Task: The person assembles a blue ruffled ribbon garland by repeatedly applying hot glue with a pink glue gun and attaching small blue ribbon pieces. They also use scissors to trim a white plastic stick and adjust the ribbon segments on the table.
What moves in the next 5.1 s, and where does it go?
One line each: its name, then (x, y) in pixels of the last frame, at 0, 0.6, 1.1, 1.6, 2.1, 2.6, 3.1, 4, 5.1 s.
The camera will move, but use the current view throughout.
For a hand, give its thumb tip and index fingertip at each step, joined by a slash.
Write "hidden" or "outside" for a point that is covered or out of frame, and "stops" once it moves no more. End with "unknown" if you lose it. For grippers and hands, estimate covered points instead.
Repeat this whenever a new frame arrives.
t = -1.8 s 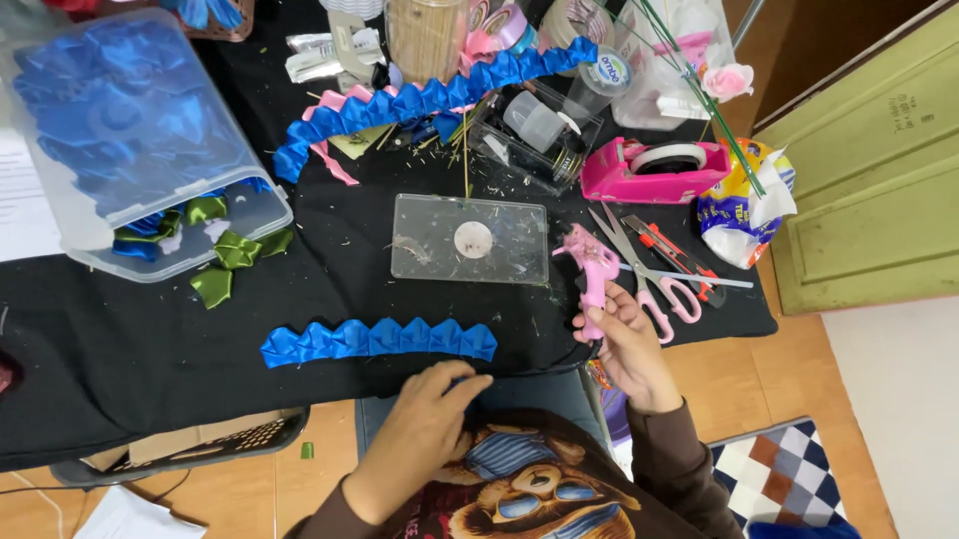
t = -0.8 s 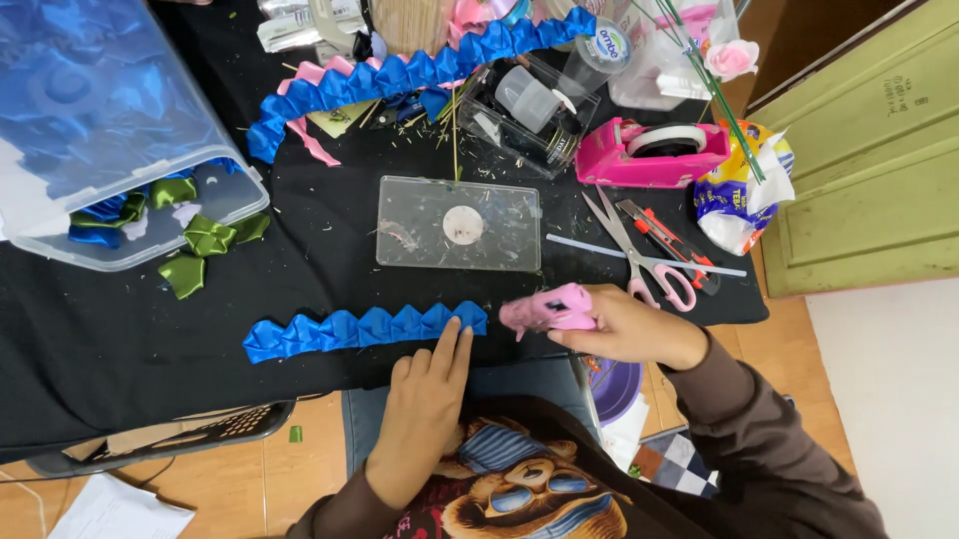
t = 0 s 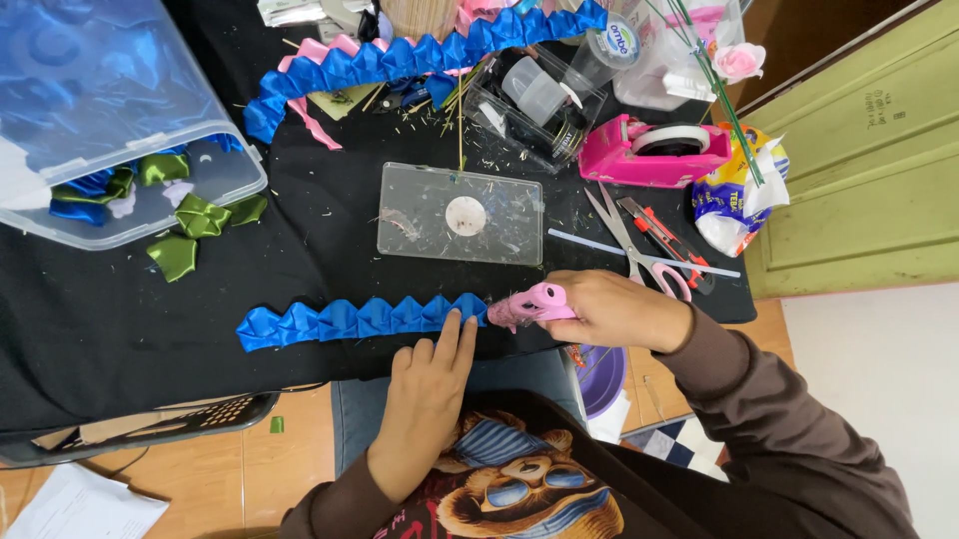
pink hot glue gun: (533, 305) (530, 304) (530, 304) (530, 299) (526, 300) (602, 267) (588, 271) (568, 266) (573, 260)
folded blue ribbon petal: hidden hidden hidden hidden hidden hidden (462, 373) (488, 322) (532, 374)
left hand: (443, 367)/(473, 320) (446, 367)/(472, 321) (448, 367)/(473, 319) (445, 366)/(473, 320) (445, 369)/(473, 320) (430, 370)/(473, 323) (458, 376)/(481, 336) (494, 331)/(494, 285) (532, 377)/(523, 308)
right hand: (555, 325)/(531, 314) (552, 323)/(551, 313) (553, 323)/(541, 311) (548, 319)/(550, 307) (546, 318)/(556, 300) (585, 300)/(607, 336) (590, 293)/(602, 260) (579, 275)/(590, 237) (545, 390)/(511, 339)

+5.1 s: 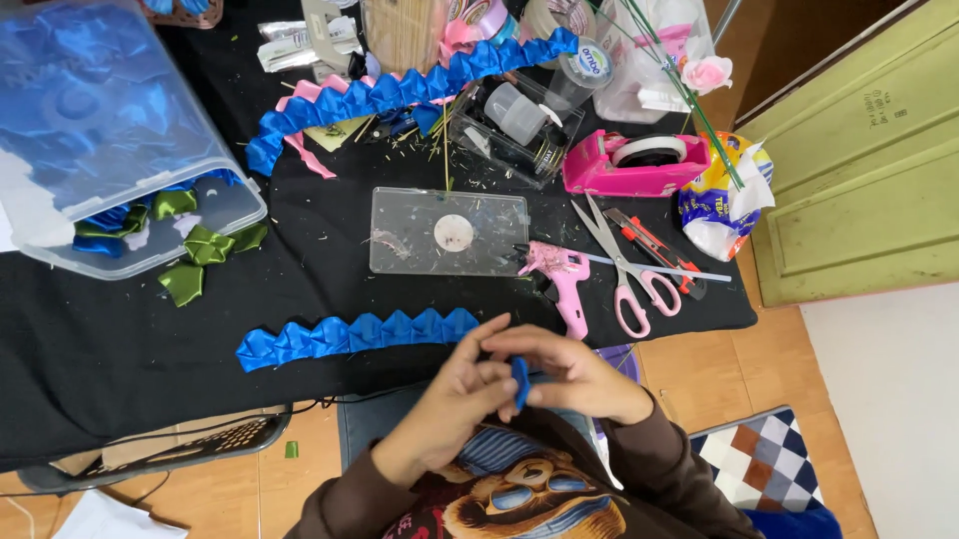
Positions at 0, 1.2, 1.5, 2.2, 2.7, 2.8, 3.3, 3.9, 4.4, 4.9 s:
folded blue ribbon petal: (518, 382) (486, 327) (488, 328) (483, 324) stops
left hand: (515, 384)/(507, 318) (449, 363)/(461, 343) (469, 360)/(467, 339) (475, 362)/(460, 347) (478, 361)/(466, 340) (481, 363)/(468, 337) (486, 366)/(472, 332) (484, 361)/(470, 336) (287, 344)/(240, 311) (258, 338)/(231, 296)
right hand: (525, 395)/(493, 347) (483, 320)/(479, 304) (484, 320)/(477, 300) (478, 331)/(467, 316) (485, 330)/(479, 318) (512, 318)/(493, 320) (514, 339)/(492, 333) (510, 342)/(484, 330) (532, 323)/(507, 302) (556, 315)/(592, 292)

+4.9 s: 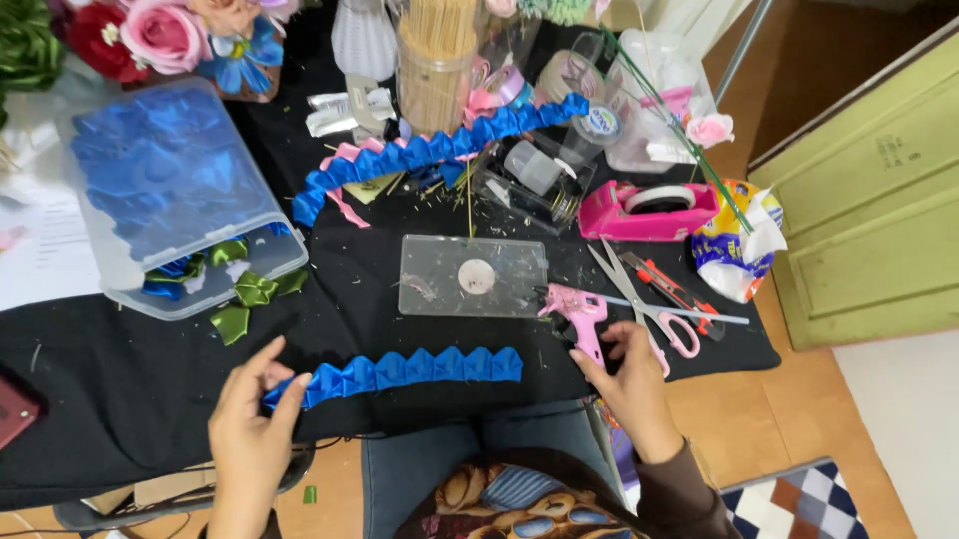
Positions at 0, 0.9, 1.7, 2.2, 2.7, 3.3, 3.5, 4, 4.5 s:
pink hot glue gun: (578, 313) (610, 304) (613, 309) (618, 311) (609, 327) (557, 357) (554, 359) (546, 357) (544, 355)
left hand: (300, 378)/(278, 339) (374, 414)/(358, 401) (363, 416)/(341, 405) (403, 417)/(385, 404) (462, 422)/(445, 407) (507, 406)/(495, 378) stops
right hand: (578, 357)/(612, 334) (590, 341)/(605, 335) (586, 335)/(584, 324) (587, 338)/(592, 309) (578, 356)/(570, 333) (559, 382)/(585, 374) (561, 379)/(568, 370) (560, 374)/(530, 357) (559, 370)/(526, 357)

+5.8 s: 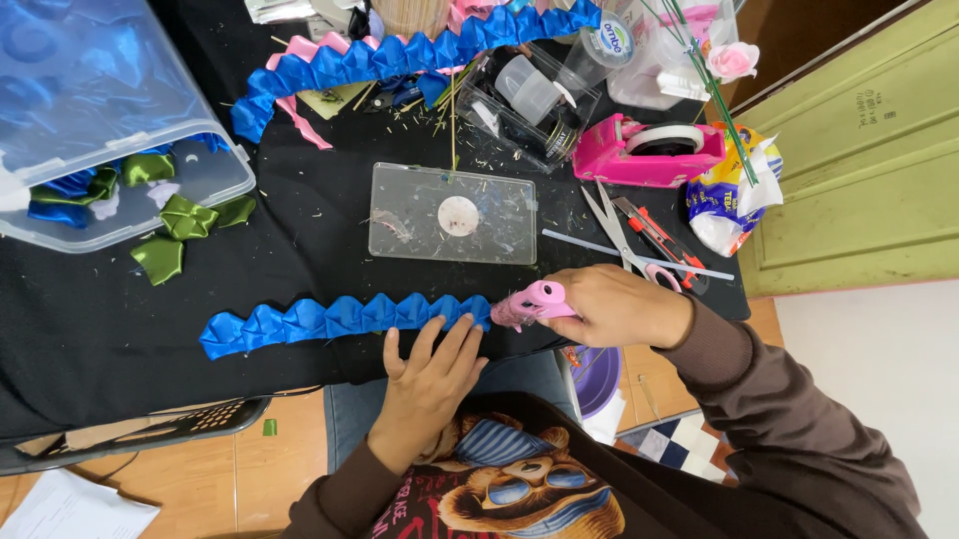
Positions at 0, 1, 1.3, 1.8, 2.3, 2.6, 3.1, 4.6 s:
pink hot glue gun: (535, 305) (563, 283) (591, 284) (580, 256) stops
folded blue ribbon petal: hidden hidden hidden hidden hidden hidden (413, 284) (476, 343)
folded green ribbon leaf: hidden hidden hidden hidden hidden hidden (439, 275) (251, 244)
left hand: (483, 357)/(478, 330) (485, 357)/(478, 330) (488, 366)/(482, 340) (177, 238)/(173, 230) (73, 232)/(100, 231) (124, 276)/(132, 250) (388, 282)/(392, 267) (433, 347)/(440, 309)
right hand: (546, 321)/(522, 306) (552, 307)/(520, 295) (593, 302)/(588, 287) (583, 274)/(606, 224) (577, 277)/(601, 227) (613, 273)/(633, 235) (482, 308)/(471, 275) (490, 340)/(491, 305)

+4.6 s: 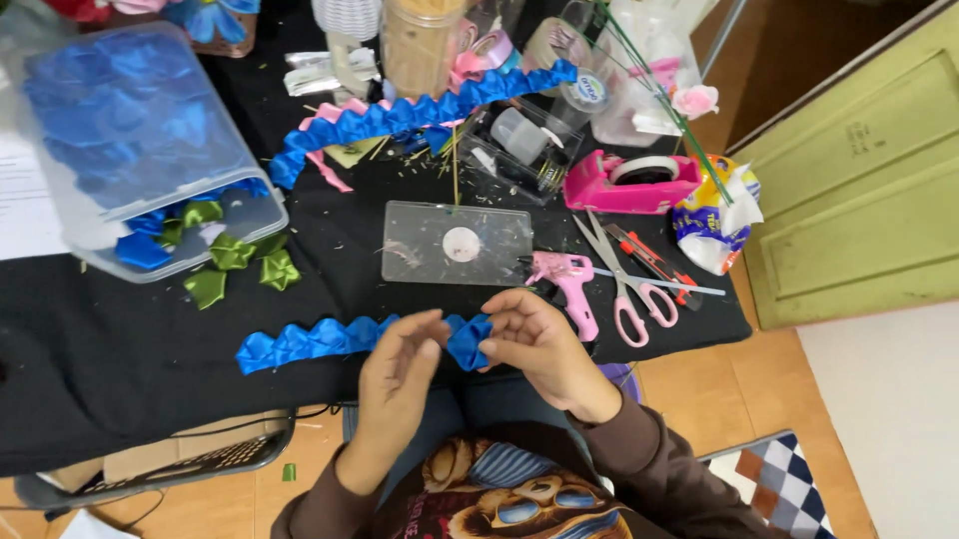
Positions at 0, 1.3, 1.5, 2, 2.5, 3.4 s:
folded blue ribbon petal: (469, 343) (508, 328) stops
left hand: (431, 346)/(437, 315) (474, 367)/(482, 348) (480, 365)/(486, 345) (494, 363)/(492, 335) (499, 368)/(494, 341) (490, 369)/(487, 359)
right hand: (482, 343)/(483, 313) (502, 337)/(498, 324) (502, 337)/(497, 322) (521, 339)/(512, 331) (541, 353)/(520, 339) (522, 348)/(495, 331)

